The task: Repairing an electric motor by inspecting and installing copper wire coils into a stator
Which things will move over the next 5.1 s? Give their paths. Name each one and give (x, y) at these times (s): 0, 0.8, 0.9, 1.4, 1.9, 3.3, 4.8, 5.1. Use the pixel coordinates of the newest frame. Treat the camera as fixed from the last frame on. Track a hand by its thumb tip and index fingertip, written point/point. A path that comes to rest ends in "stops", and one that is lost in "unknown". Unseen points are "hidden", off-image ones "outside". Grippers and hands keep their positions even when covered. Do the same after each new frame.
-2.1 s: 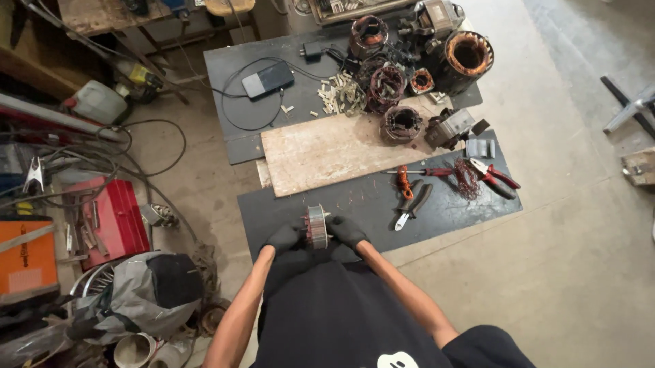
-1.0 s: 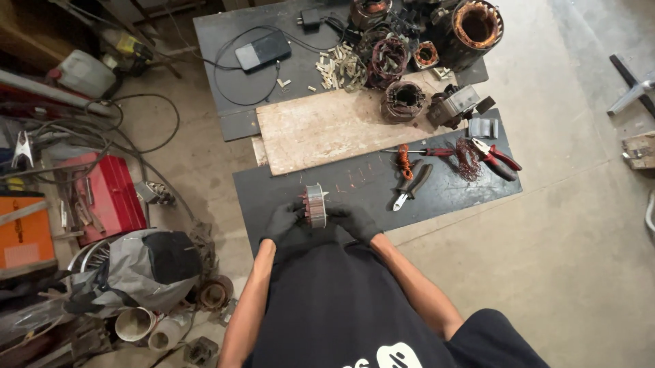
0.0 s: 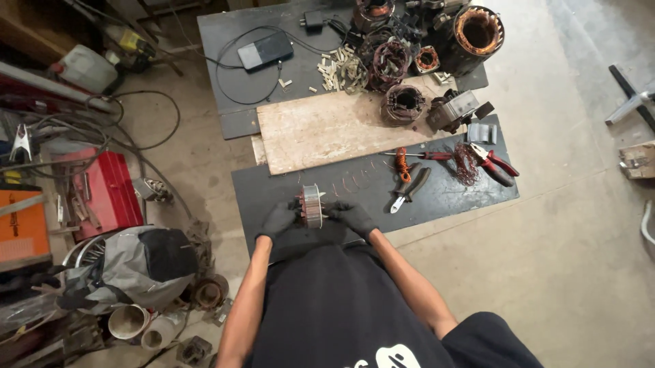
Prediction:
thin loose copper wire strand: (351, 181) (349, 183) (349, 178) (351, 182) (348, 176) (352, 179) (354, 185) (344, 197)
left hand: (305, 209)/(308, 201) (296, 219)/(295, 210) (293, 217)/(294, 205) (303, 209)/(305, 203) (303, 224)/(298, 215) (304, 208)/(307, 202) (324, 196)/(317, 197) (324, 199)/(318, 204)
right hand: (325, 212)/(325, 207) (324, 207)/(322, 202) (326, 209)/(324, 204) (328, 209)/(325, 207) (317, 210)/(319, 202) (326, 213)/(325, 209) (315, 207)/(318, 204) (332, 215)/(334, 216)

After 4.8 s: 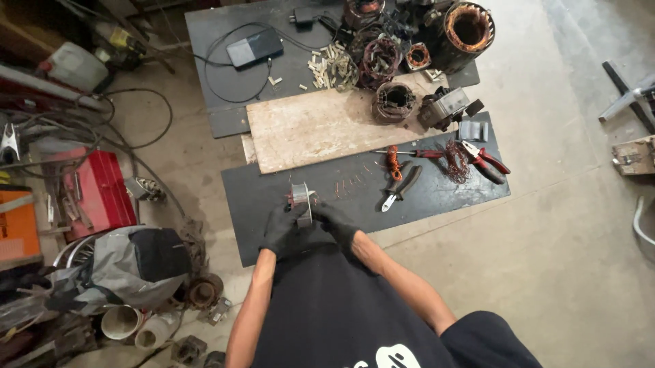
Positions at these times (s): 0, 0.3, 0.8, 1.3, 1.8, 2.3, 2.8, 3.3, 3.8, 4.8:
thin loose copper wire strand: (346, 185) (336, 197) (335, 178) (325, 173) (330, 174) (333, 169) (334, 171) (340, 168) (330, 166) (336, 170)
left hand: (315, 197)/(308, 198) (314, 199)/(309, 204) (317, 206)/(304, 210) (282, 211)/(281, 198) (290, 222)/(289, 218) (288, 222)/(286, 214) (278, 221)/(283, 207) (289, 198)/(293, 198) (287, 224)/(284, 215) (287, 206)/(287, 201)
right hand: (307, 208)/(309, 205) (324, 215)/(326, 216) (330, 195)/(329, 197) (351, 193)/(362, 191) (322, 206)/(322, 202) (311, 208)/(312, 206) (320, 211)/(321, 210) (318, 213)/(316, 208) (307, 206)/(305, 200) (311, 202)/(309, 197)

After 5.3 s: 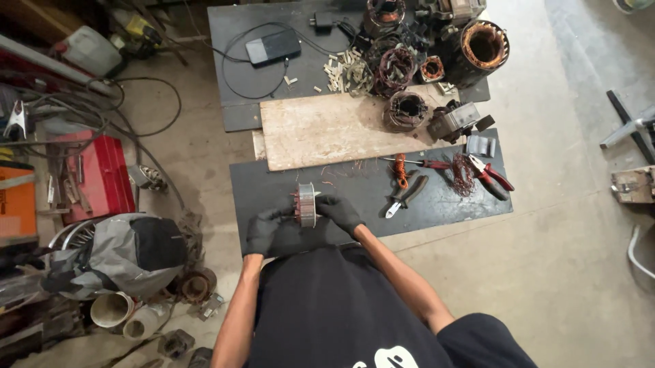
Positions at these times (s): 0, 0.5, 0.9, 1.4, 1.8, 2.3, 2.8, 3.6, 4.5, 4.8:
left hand: (287, 216)/(285, 207) (290, 203)/(292, 198) (294, 208)/(295, 201) (300, 187)/(298, 193) (295, 211)/(292, 204) (291, 213)/(289, 206) (299, 204)/(299, 194) (297, 206)/(297, 201) (285, 212)/(283, 198) (301, 188)/(292, 169)
right hand: (314, 204)/(313, 200) (315, 217)/(316, 209) (316, 214)/(316, 208) (310, 215)/(313, 207) (323, 202)/(322, 198) (314, 203)/(315, 199) (330, 208)/(322, 203) (318, 208)/(318, 202) (402, 173)/(413, 171) (402, 173)/(414, 175)

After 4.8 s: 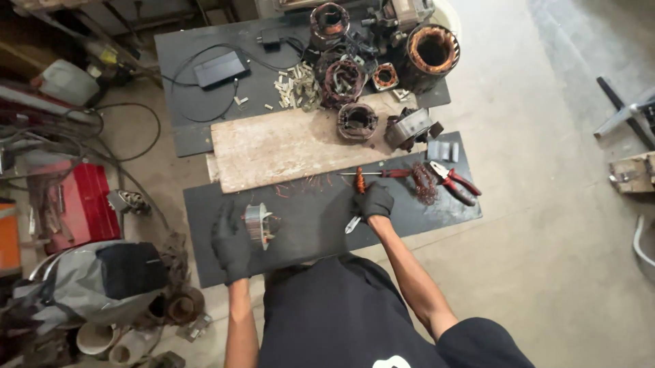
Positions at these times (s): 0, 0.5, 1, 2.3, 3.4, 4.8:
bright orange copper wire bundle: (360, 181) (362, 183) (395, 195) (504, 321) (552, 259) (476, 260)
thin loose copper wire strand: (309, 186) (300, 185) (339, 254) (435, 271) (477, 232) (347, 250)
left hand: (239, 218)/(230, 200) (355, 197)/(350, 167) (357, 226)/(365, 232) (483, 265)/(493, 256) (536, 271)/(538, 236) (511, 284)/(512, 268)
right hand: (355, 192)/(369, 192) (374, 188)/(378, 187) (420, 213)/(412, 213) (559, 325)/(549, 325) (604, 276)/(588, 277) (494, 285)/(484, 284)

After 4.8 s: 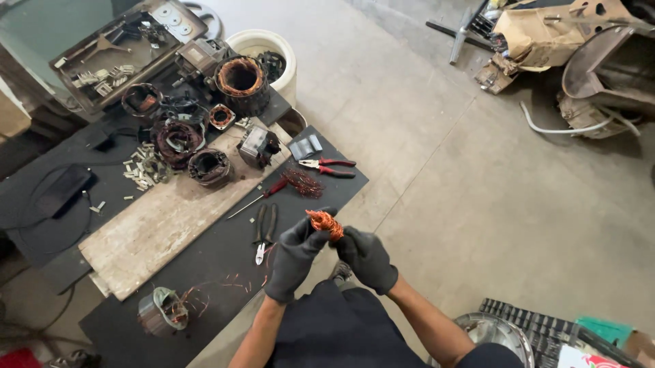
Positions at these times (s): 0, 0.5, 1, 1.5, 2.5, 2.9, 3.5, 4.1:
bright orange copper wire bundle: (325, 224) (324, 226) (328, 228) (330, 226) (372, 190) (380, 227) (393, 237) (370, 217)
thin loose copper wire strand: (233, 281) (221, 265) (231, 262) (234, 261) (248, 271) (262, 266) (260, 236) (296, 247)
left hand: (332, 230)/(331, 215) (338, 242)/(333, 213) (346, 245)/(340, 221) (357, 246)/(346, 216) (350, 231)/(344, 240) (373, 239)/(370, 241) (359, 219)/(348, 222) (358, 246)/(370, 248)
right hand: (339, 236)/(337, 240) (341, 238)/(337, 255) (349, 243)/(345, 257) (351, 242)/(365, 257) (389, 210)/(393, 225) (400, 233)/(404, 238) (412, 236)/(421, 241) (404, 211)/(404, 227)

